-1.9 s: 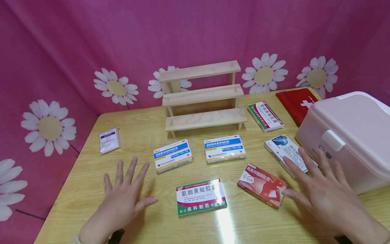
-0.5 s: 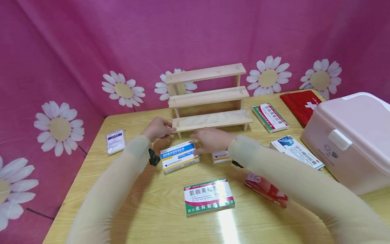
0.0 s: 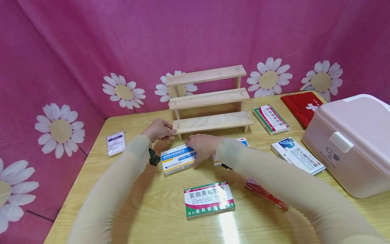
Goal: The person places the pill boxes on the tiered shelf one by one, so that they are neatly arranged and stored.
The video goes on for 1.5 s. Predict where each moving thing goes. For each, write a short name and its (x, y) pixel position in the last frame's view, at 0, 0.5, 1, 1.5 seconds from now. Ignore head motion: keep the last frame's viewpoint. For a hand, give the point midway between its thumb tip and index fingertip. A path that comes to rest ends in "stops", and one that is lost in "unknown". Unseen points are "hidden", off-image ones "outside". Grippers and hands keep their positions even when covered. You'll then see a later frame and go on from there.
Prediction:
blue, white and yellow pill box: (180, 159) (197, 149) (212, 100) (201, 80)
right hand: (192, 154) (208, 143) (223, 99) (212, 84)

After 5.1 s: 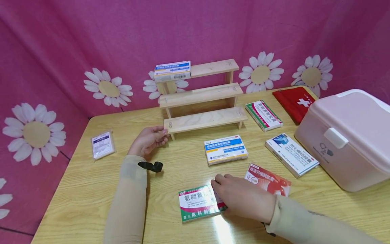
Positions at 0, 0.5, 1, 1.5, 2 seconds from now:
green, white and magenta pill box: (204, 201) (204, 202) (205, 202) (225, 135) (228, 76)
right hand: (219, 198) (220, 200) (222, 194) (239, 131) (241, 77)

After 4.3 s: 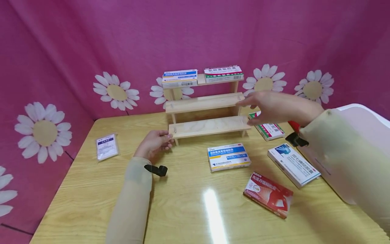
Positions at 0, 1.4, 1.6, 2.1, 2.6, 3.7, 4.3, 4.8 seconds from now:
blue, white and yellow pill box: (229, 157) (229, 157) (228, 157) (229, 152) (226, 136) (192, 103) (185, 104) (184, 104)
right hand: (242, 116) (237, 154) (237, 154) (238, 149) (237, 134) (204, 103) (197, 103) (196, 103)

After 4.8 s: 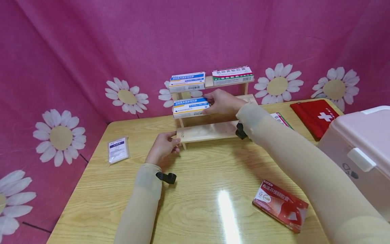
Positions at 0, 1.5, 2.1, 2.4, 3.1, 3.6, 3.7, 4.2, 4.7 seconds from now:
red pill box: (280, 206) (280, 206) (280, 204) (280, 204) (282, 181) (263, 120) (262, 110) (245, 101) (238, 102)
right hand: (203, 106) (291, 203) (288, 207) (288, 207) (292, 183) (273, 121) (270, 112) (253, 102) (247, 102)

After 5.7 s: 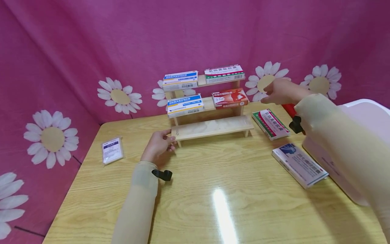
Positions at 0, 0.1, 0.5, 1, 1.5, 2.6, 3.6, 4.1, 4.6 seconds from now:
green, white and magenta pill box: (271, 124) (271, 124) (271, 124) (270, 124) (268, 125) (258, 118) (200, 131) (195, 130) (193, 130)
right hand: (262, 98) (265, 104) (271, 126) (269, 132) (269, 133) (269, 126) (214, 131) (208, 128) (206, 128)

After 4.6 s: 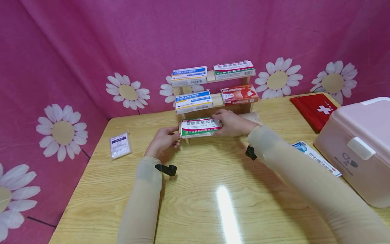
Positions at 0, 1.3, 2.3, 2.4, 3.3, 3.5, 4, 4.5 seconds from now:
white pill box with teal head graphic: (316, 158) (316, 158) (307, 170) (305, 172) (293, 157) (282, 144) (258, 125) (251, 122)
right hand: (214, 125) (305, 145) (309, 174) (308, 176) (300, 161) (289, 148) (267, 127) (260, 122)

